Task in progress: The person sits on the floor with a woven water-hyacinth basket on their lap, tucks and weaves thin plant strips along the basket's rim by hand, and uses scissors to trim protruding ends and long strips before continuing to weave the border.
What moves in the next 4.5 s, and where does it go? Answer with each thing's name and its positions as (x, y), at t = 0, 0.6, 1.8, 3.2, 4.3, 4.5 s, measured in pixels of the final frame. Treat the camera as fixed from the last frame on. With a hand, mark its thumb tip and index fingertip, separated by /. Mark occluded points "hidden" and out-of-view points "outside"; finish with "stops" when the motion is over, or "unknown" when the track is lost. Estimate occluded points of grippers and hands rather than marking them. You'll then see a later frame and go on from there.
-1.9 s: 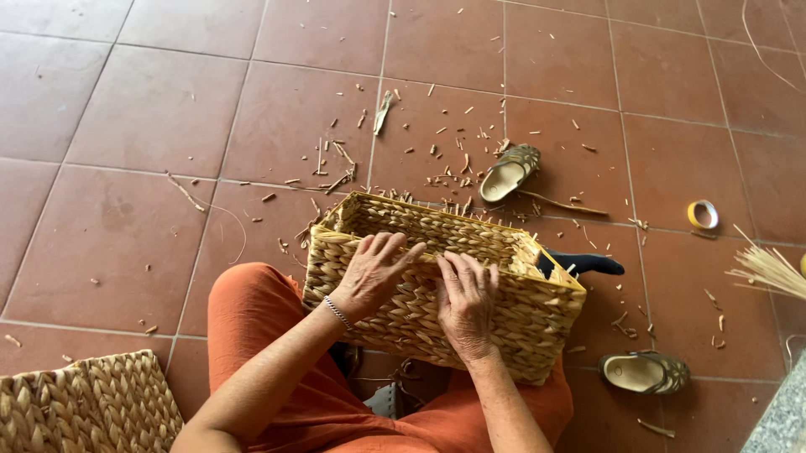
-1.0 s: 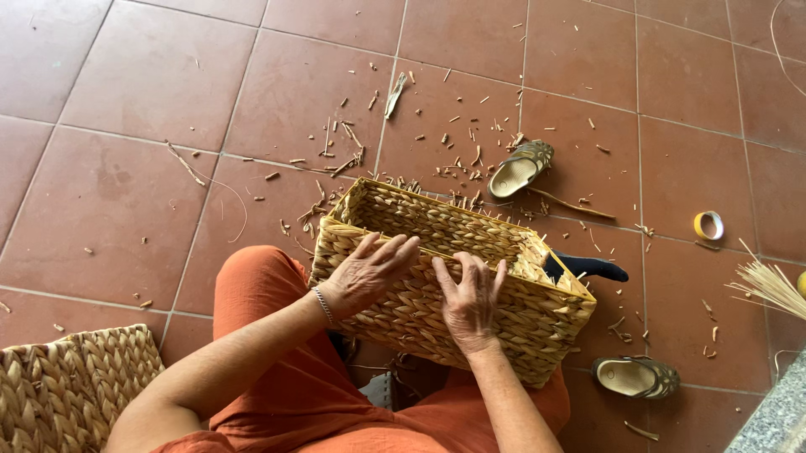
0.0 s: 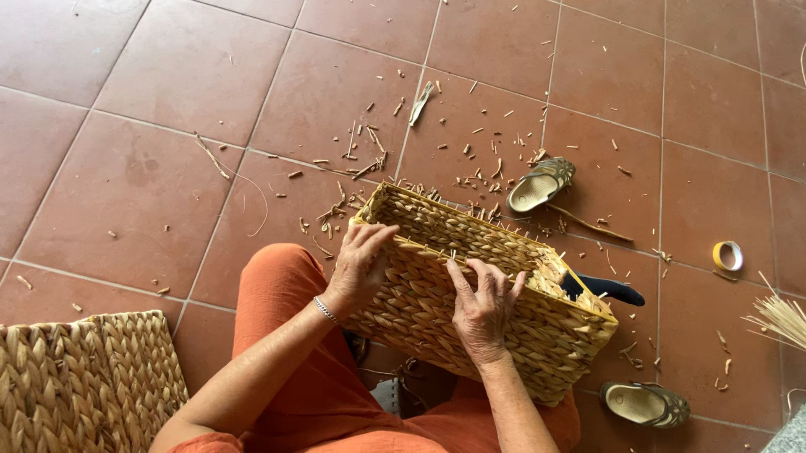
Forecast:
rectangular woven basket with yellow rim: (476, 289) (475, 293) (475, 287) (501, 296) (567, 342) (528, 344)
left hand: (385, 250)/(396, 227) (388, 276)/(405, 244) (360, 270)/(373, 228) (540, 296)/(541, 271) (499, 228)/(495, 230) (454, 219)/(461, 211)
right hand: (463, 284)/(447, 261) (457, 288)/(447, 265) (457, 282)/(466, 265) (608, 381)/(621, 375) (642, 425)/(639, 415) (595, 438)/(597, 436)

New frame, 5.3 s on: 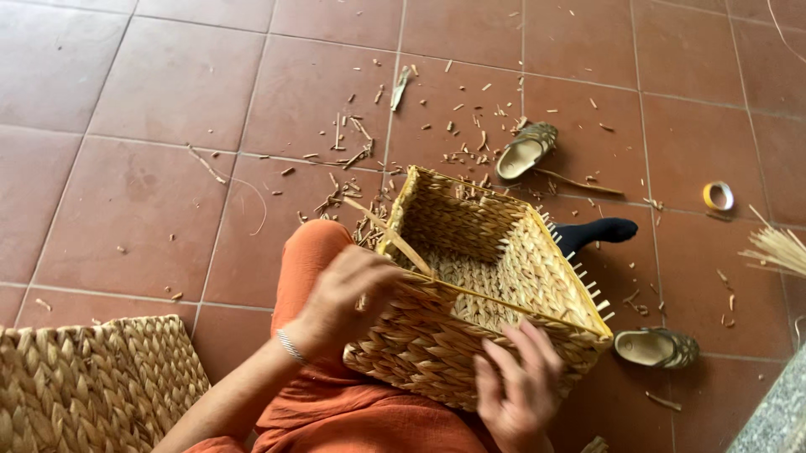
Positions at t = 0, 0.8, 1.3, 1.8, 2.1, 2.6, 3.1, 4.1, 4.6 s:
rectangular woven basket with yellow rim: (472, 292) (449, 257) (454, 264) (464, 277) (470, 278) (486, 287) (494, 294) (527, 307) (515, 266)
left hand: (387, 287)/(398, 268) (380, 274)/(399, 244) (388, 269)/(394, 248) (382, 307)/(411, 269) (392, 310)/(414, 267) (396, 307)/(417, 271) (423, 292)/(430, 273) (435, 295)/(457, 276) (604, 263)/(600, 217)
right hand: (475, 355)/(490, 343) (424, 284)/(413, 259) (429, 285)/(414, 263) (439, 310)/(432, 288) (452, 311)/(451, 300) (558, 361)/(569, 352) (566, 370)/(604, 358) (584, 372)/(620, 360) (559, 338)/(583, 300)

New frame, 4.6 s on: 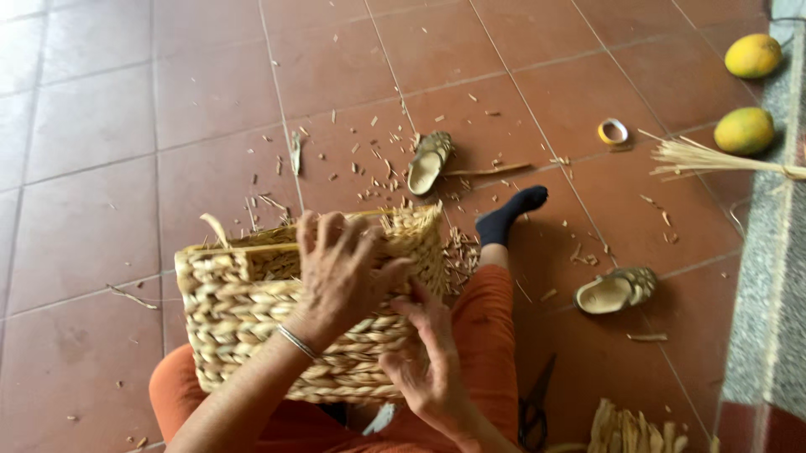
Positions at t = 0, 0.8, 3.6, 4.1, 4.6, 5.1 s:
rectangular woven basket with yellow rim: (315, 305) (304, 244) hidden (370, 258) (371, 265) (370, 265)
left hand: (406, 264)/(382, 224) (207, 182)/(187, 158) unknown
right hand: (389, 354)/(399, 308) (426, 241)/(434, 239) unknown

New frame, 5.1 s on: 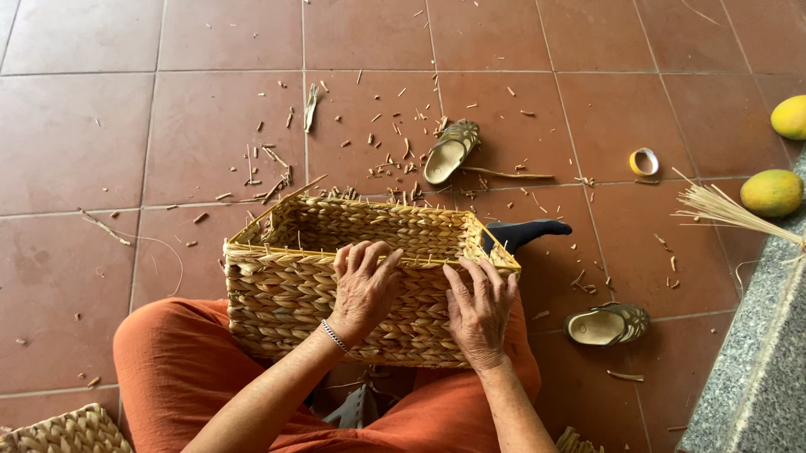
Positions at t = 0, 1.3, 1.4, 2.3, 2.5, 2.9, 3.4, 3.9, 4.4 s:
rectangular woven basket with yellow rim: (371, 283) (370, 287) (368, 291) (360, 283) (357, 282) (354, 276) (354, 274) (353, 278) (345, 270)
left hand: (395, 275)/(400, 250) (386, 292)/(400, 267) (389, 292)/(399, 267) (305, 279)/(317, 251) (318, 271)/(345, 241) (315, 276)/(332, 246) (296, 282)/(314, 249) (250, 277)/(264, 244) (239, 269)/(238, 233)
right hand: (450, 290)/(446, 265) (453, 289)/(436, 272) (450, 289)/(435, 271) (410, 283)/(401, 263) (364, 282)/(355, 257) (352, 270)/(335, 249) (360, 273)/(335, 254) (348, 270)/(331, 252) (310, 267)/(293, 245)

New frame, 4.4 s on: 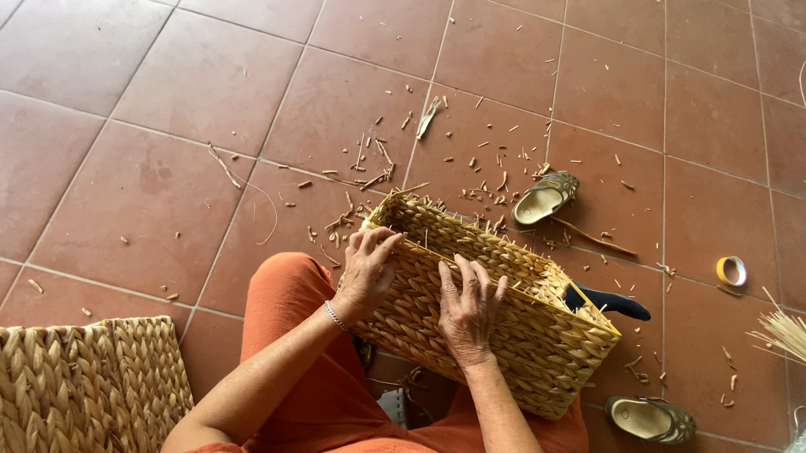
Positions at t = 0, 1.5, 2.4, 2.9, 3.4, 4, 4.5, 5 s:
rectangular woven basket with yellow rim: (482, 302) (479, 312) (474, 319) (475, 315) (491, 234) (471, 245) (474, 247) (481, 239)
left hand: (386, 266)/(401, 236) (366, 272)/(388, 239) (389, 263)/(394, 237) (442, 269)/(428, 264) (440, 263)/(434, 257) (395, 231)/(395, 222) (373, 230)/(369, 228) (391, 259)/(397, 240)
right hand: (444, 286)/(441, 262) (439, 287)/(428, 258) (549, 345)/(566, 333) (580, 389)/(578, 378) (602, 346)/(584, 340) (564, 332)/(551, 334) (560, 319)/(545, 315) (623, 349)/(609, 340)

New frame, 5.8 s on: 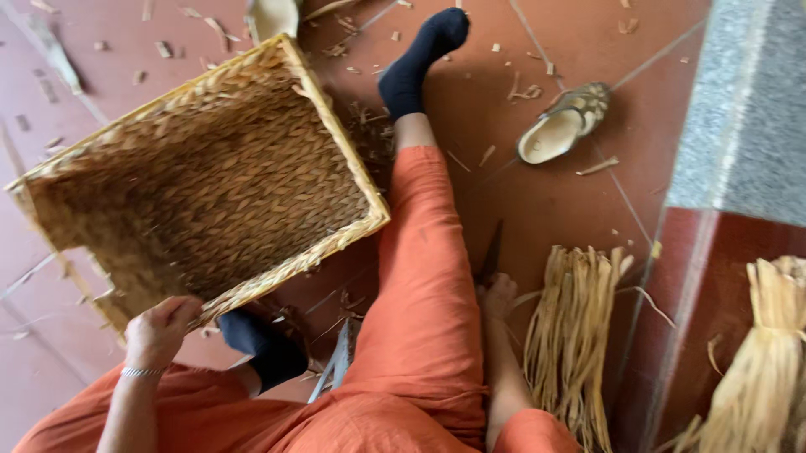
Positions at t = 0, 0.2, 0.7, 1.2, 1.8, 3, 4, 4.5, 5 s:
rectangular woven basket with yellow rim: (201, 189) (214, 189) (207, 178) (171, 167) (167, 168) (227, 159) (211, 172) (198, 176) (222, 183)
black-handled scissors: (487, 271) (492, 269) (476, 185) (205, 304) (204, 303) (261, 244) (345, 238) (437, 222) (457, 200)
left hand: (195, 306)/(196, 301) (200, 311)/(199, 304) (178, 293)/(178, 290) (160, 284)/(159, 286) (165, 281)/(164, 284) (221, 273)/(220, 276) (219, 299)/(217, 295) (257, 279)/(245, 255) (319, 257)/(319, 248)
right hand: (477, 274)/(489, 270) (480, 275)/(490, 274) (472, 204)/(471, 202) (214, 331)/(197, 277) (208, 323)/(196, 276) (261, 279)/(260, 223) (350, 263)/(350, 222) (438, 250)/(447, 213) (453, 222)/(460, 196)

